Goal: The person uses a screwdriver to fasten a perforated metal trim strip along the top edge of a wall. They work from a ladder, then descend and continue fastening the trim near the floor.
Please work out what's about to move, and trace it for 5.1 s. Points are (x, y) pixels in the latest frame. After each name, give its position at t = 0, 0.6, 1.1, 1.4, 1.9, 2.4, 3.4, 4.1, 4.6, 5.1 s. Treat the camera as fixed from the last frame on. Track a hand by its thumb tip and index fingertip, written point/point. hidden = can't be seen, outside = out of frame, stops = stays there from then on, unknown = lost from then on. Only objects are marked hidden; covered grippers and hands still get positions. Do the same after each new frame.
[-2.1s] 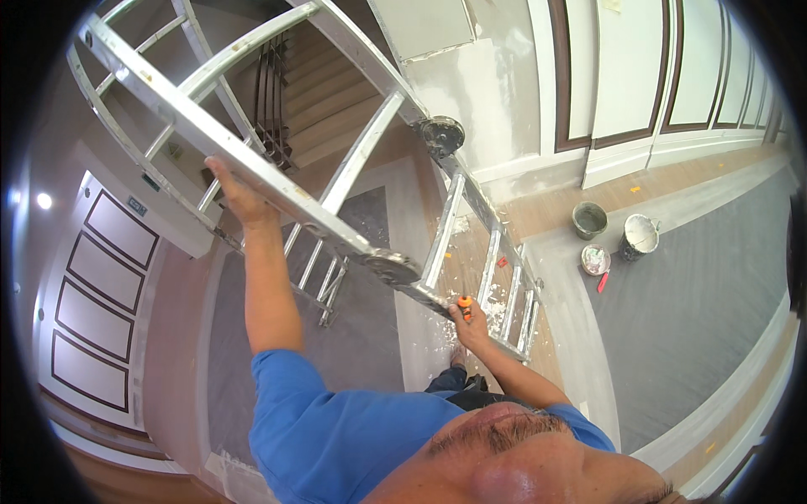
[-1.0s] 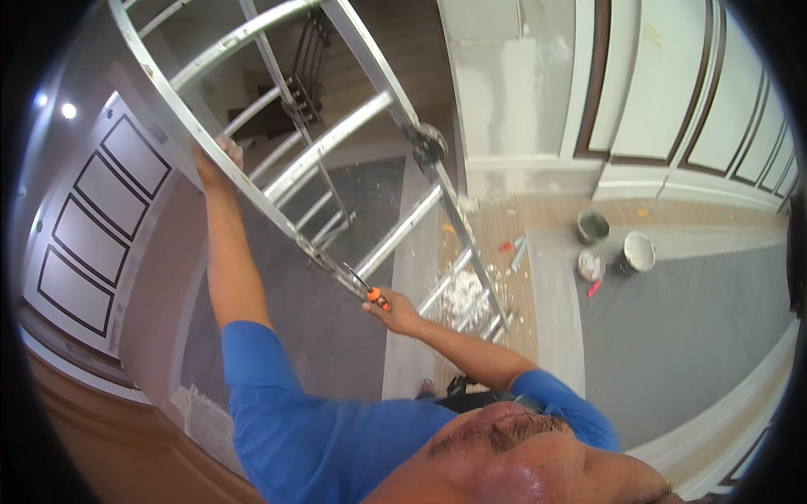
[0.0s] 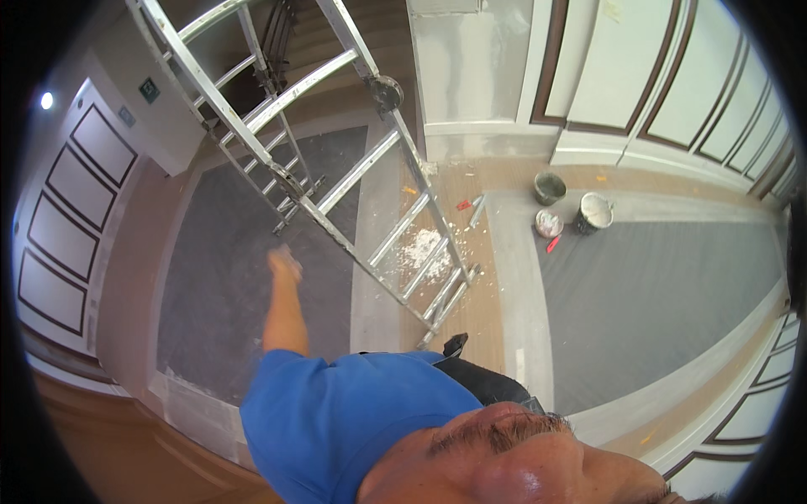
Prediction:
orange-handled screwdriver: (496, 324) (543, 337) hidden hidden hidden hidden hidden hidden hidden hidden
left hand: (291, 253)/(289, 249) (384, 322)/(391, 327) (399, 342)/(401, 344) (394, 342)/(392, 348) (393, 364)/(398, 361) (370, 361)/(375, 361) (332, 355)/(339, 351) (331, 375)/(338, 373) (346, 375)/(353, 373) (391, 382)/(398, 378)
right hand: (508, 388)/(513, 397) (538, 337)/(535, 353) (508, 396)/(510, 398) (508, 396)/(509, 406) (500, 394)/(503, 404) (492, 402)/(497, 412) (431, 391)/(441, 401) (419, 398)/(430, 407) (456, 403)/(465, 411) (492, 415)/(500, 423)

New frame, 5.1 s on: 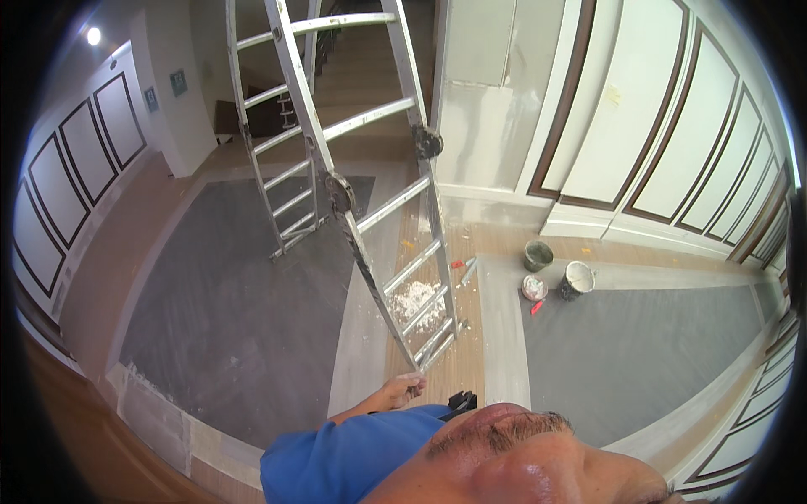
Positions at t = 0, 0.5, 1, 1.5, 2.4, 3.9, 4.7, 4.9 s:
orange-handled screwdriver: hidden (491, 394) (477, 401) (483, 398) (495, 392) (605, 278) (616, 226) (620, 223)
left hand: (418, 378)/(424, 375) (398, 346)/(406, 346) (382, 326)/(390, 331) (380, 331)/(389, 334) (410, 324)/(417, 329) (560, 219)/(561, 222) (597, 216)/(589, 219) (602, 210)/(597, 213)
right hand: (503, 421)/(509, 431) (485, 392)/(491, 404) (466, 403)/(474, 414) (462, 369)/(465, 383) (491, 389)/(492, 407) (602, 278)/(602, 284) (621, 229)/(621, 230) (624, 226)/(623, 226)

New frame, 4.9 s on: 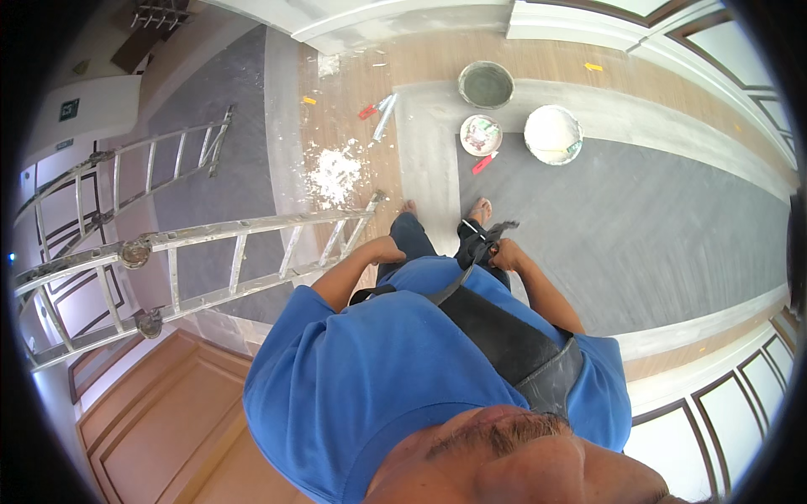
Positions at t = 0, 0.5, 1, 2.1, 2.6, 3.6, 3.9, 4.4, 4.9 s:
orange-handled screwdriver: (492, 248) (469, 186) (496, 158) (529, 171) (533, 180) (514, 172) (508, 172) (511, 166) (515, 174)
red-handled pliers: (371, 110) (371, 110) (371, 110) (501, 150) (531, 170) (531, 185) stops
perforated metal trim strip: (385, 117) (385, 117) (385, 117) (385, 117) (385, 117) (385, 117) (426, 102) (419, 99) (459, 111)
left hand: (400, 260)/(390, 261) (377, 181)/(371, 188) (388, 97)/(383, 94) (509, 146)/(507, 146) (537, 169)/(531, 165) (492, 123)/(493, 117) (424, 113)/(412, 108) (415, 95)/(410, 91) (452, 111)/(453, 108)
right hand: (493, 264)/(497, 259) (464, 192)/(471, 196) (490, 160)/(495, 160) (526, 169)/(529, 172) (531, 178)/(533, 180) (511, 168)/(511, 172) (503, 167)/(503, 170) (507, 162)/(507, 164) (511, 167)/(510, 169)

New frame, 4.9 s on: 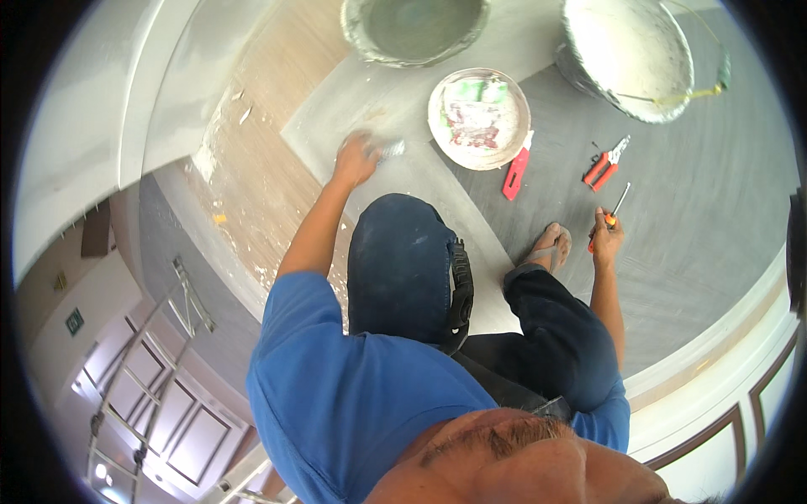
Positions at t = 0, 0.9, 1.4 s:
perforated metal trim strip: (381, 150) (570, 198) (625, 464)
left hand: (374, 150)/(372, 142) (601, 192)/(604, 167) outside
right hand: (596, 205)/(595, 207) (623, 207)/(619, 213) outside

